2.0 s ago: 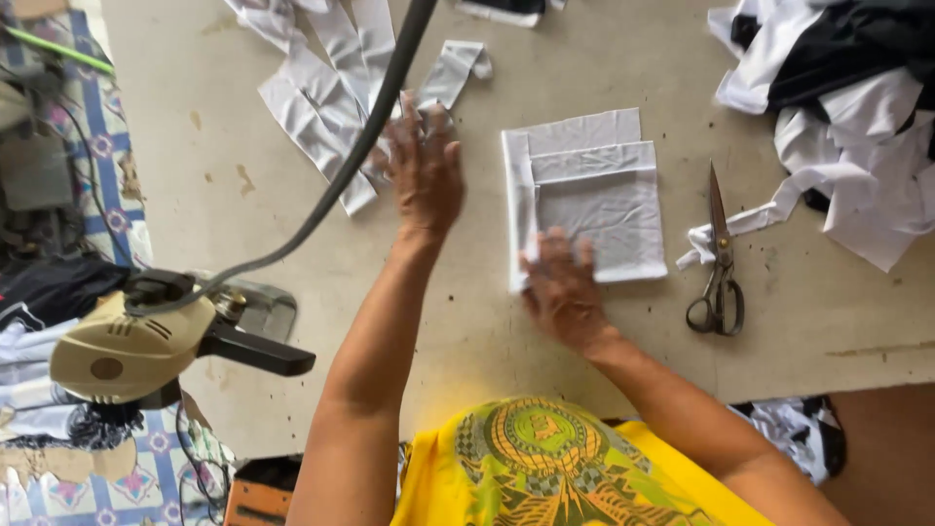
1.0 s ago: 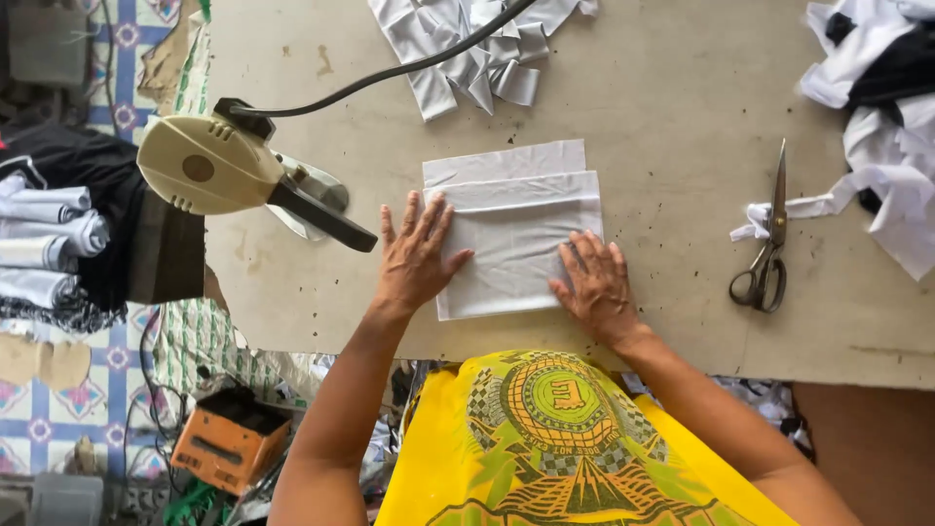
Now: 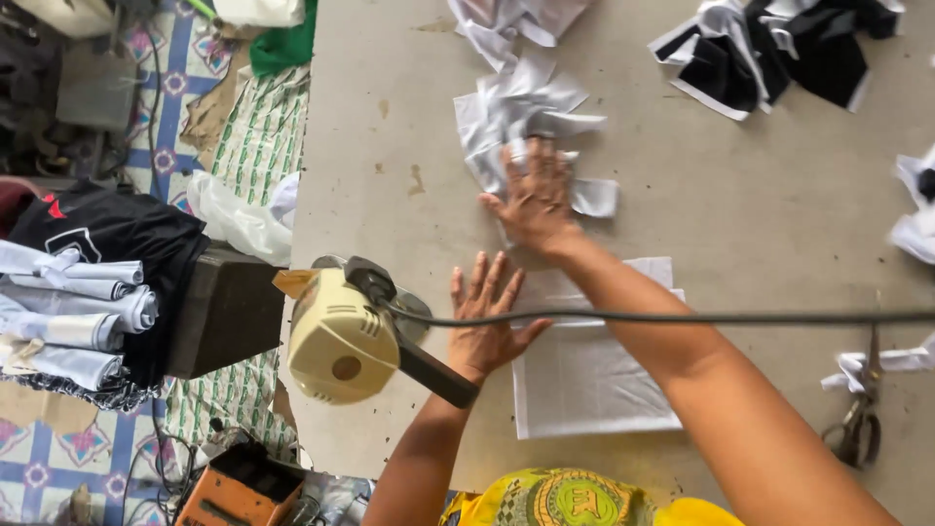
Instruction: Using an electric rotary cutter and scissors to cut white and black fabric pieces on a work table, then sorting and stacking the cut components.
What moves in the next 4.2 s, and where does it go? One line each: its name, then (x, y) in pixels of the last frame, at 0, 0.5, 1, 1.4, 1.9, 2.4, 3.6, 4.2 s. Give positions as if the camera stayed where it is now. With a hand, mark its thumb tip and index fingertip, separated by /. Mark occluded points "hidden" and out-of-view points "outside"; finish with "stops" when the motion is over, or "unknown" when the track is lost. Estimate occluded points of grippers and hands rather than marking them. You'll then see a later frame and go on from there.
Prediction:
folded white fabric panel: (599, 354) (599, 354) (606, 360) (609, 411) (612, 305) (606, 359) (643, 343) (645, 343)
pile of white fabric strips: (526, 129) (470, 133) stops
left hand: (551, 324)/(522, 273) (536, 320)/(537, 299) (537, 344)/(538, 346) (592, 422)/(603, 403) (564, 398)/(568, 375) (547, 354)/(542, 326) (573, 249)/(575, 244) (568, 244)/(568, 235)
right hand: (484, 192)/(508, 147) (556, 196)/(555, 185) (671, 345)/(671, 343) (648, 501)/(651, 475) (642, 464)/(654, 424) (677, 427)/(685, 392) (708, 319)/(709, 322) (736, 276)/(743, 269)

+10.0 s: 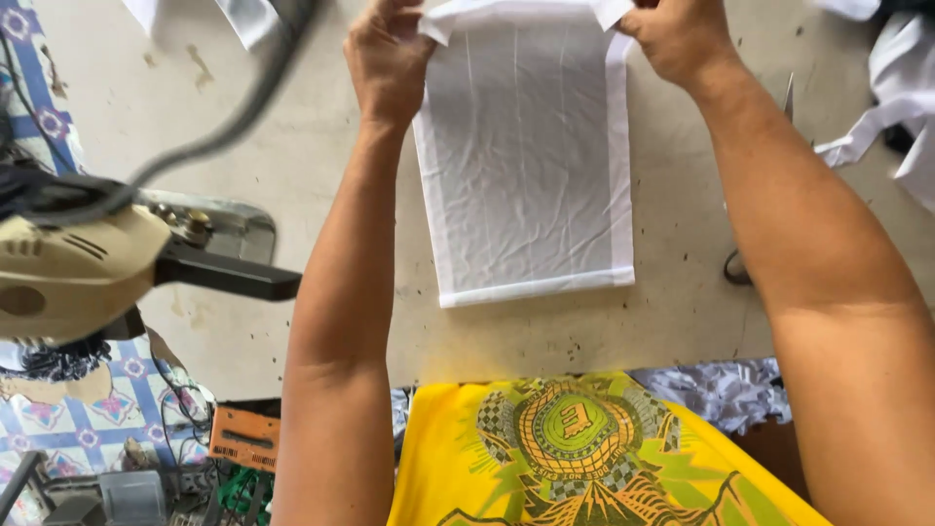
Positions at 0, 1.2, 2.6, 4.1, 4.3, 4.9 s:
folded white fabric panel: (526, 153) (518, 122) (536, 240) (540, 172) stops
left hand: (433, 38)/(429, 12) (456, 304)/(448, 285) (451, 376)/(455, 380) (441, 138)/(443, 150) (440, 136)/(441, 151) (447, 147)/(452, 136)
right hand: (604, 10)/(654, 9) (599, 303)/(603, 281) (654, 376)/(651, 367) (637, 131)/(641, 135) (634, 127)/(639, 129) (625, 130)/(632, 125)

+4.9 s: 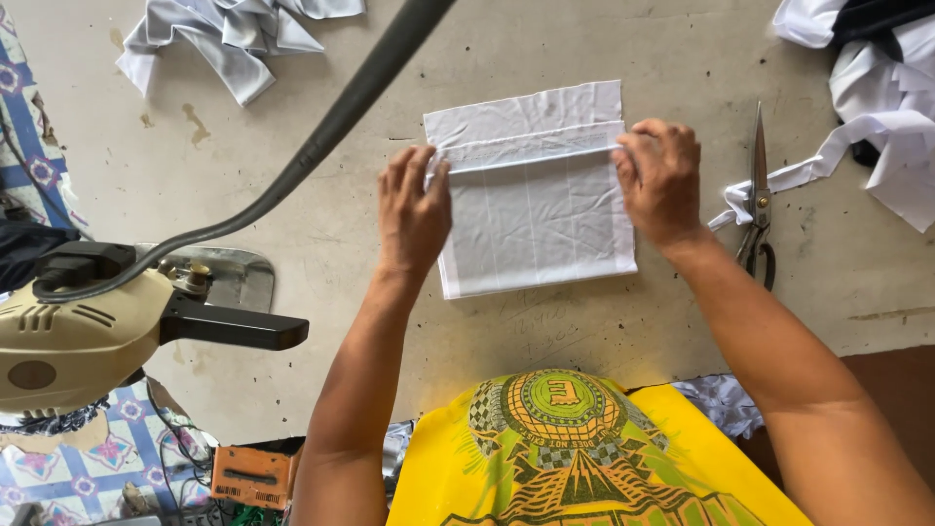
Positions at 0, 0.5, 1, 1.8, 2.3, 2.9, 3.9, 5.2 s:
folded white fabric panel: (532, 191) (525, 169) (514, 168) (514, 168) (514, 168) (496, 165) (484, 162) (463, 154)
cream electric rotary cutter: (80, 336) (80, 336) (80, 336) (459, 378) (553, 449) (514, 417) (512, 376) (418, 291)
left hand: (444, 179)/(449, 167) (476, 192)/(463, 163) (428, 360)/(418, 344) (289, 445)/(292, 444) (426, 293)/(431, 276) (430, 281)/(428, 277) (422, 276)/(428, 277) (438, 281)/(441, 277)
right hand: (615, 153)/(622, 147) (583, 150)/(578, 134) (406, 297)/(397, 264) (492, 426)/(501, 412) (529, 482)/(550, 470) (506, 443)/(535, 405) (499, 414)/(504, 405) (442, 350)/(437, 369)

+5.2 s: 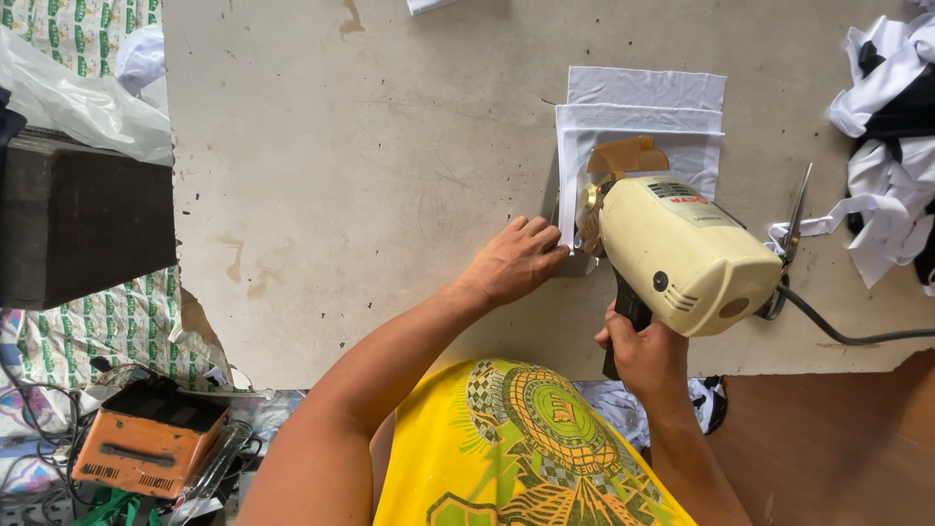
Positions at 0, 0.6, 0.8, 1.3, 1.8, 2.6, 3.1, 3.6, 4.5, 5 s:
folded white fabric panel: (640, 146) (636, 147) (629, 151) (615, 176) (613, 176) (678, 173) (668, 169) (664, 168) (658, 161) (656, 150)
cream electric rotary cutter: (687, 253) (692, 201) (693, 182) (701, 124) (697, 77) (695, 394) (699, 360) (703, 347) (721, 311) (728, 279)
narrow white fabric strip: (567, 183) (569, 182) (568, 180) (568, 180) (535, 199) (368, 230) stops
left hand: (556, 258)/(559, 255) (560, 258)/(556, 259) (560, 259)/(556, 259) (558, 260)/(559, 260) (509, 282)/(508, 283) (579, 256)/(583, 251) (568, 252)/(571, 255) (570, 252)/(569, 253) (568, 260)/(569, 258) (571, 262)/(569, 259)
right hand: (606, 319)/(599, 336) (613, 273)/(602, 291) (617, 256)/(605, 270) (626, 216)/(615, 222) (615, 184)/(617, 191) (643, 433)/(641, 430) (638, 403)/(639, 399) (640, 391)/(635, 397) (648, 363)/(641, 384) (646, 336)/(640, 356)

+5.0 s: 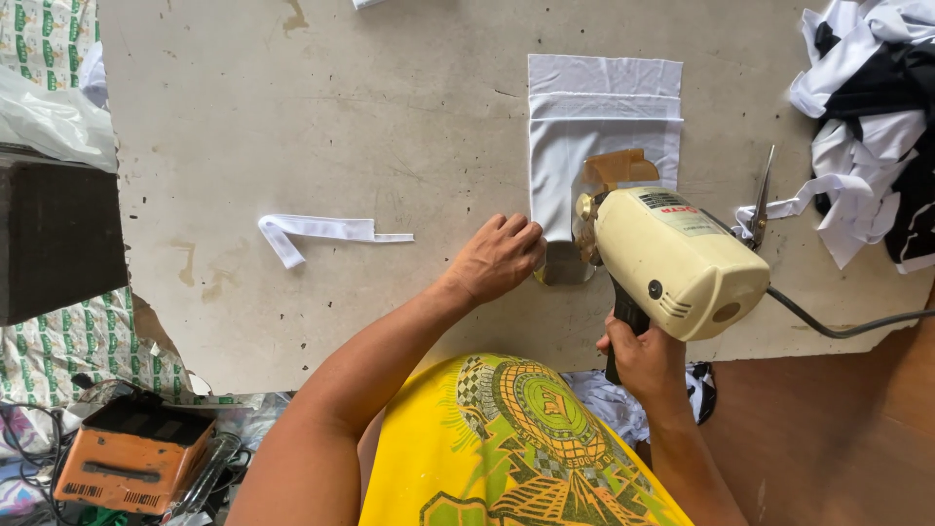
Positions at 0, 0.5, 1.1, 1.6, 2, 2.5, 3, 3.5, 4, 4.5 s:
folded white fabric panel: (605, 134) (607, 119) (606, 117) (600, 160) (601, 158) (646, 122) (651, 157) (651, 158) (647, 156) (641, 152)
cream electric rotary cutter: (679, 260) (681, 219) (681, 180) (684, 139) (687, 77) (654, 221) (692, 365) (694, 329) (699, 320) (704, 302)
wide white fabric strip: hidden (550, 160) (549, 152) (548, 154) (550, 156) (499, 159) (504, 164) stops
left hand: (534, 252)/(531, 250) (532, 252)/(530, 253) (533, 250)/(526, 256) (532, 251)/(527, 254) (535, 252)/(534, 250) (475, 245)/(477, 239) (585, 248)/(592, 241) (584, 243)/(581, 248) stops
right hand: (603, 322)/(597, 343) (609, 289)/(599, 310) (613, 254)/(602, 277) (613, 221)/(602, 245) (616, 172)/(611, 183) (618, 292)/(614, 311) (647, 408)/(666, 382) (651, 380)/(670, 352) (651, 373)/(693, 329) (654, 355)/(684, 314)

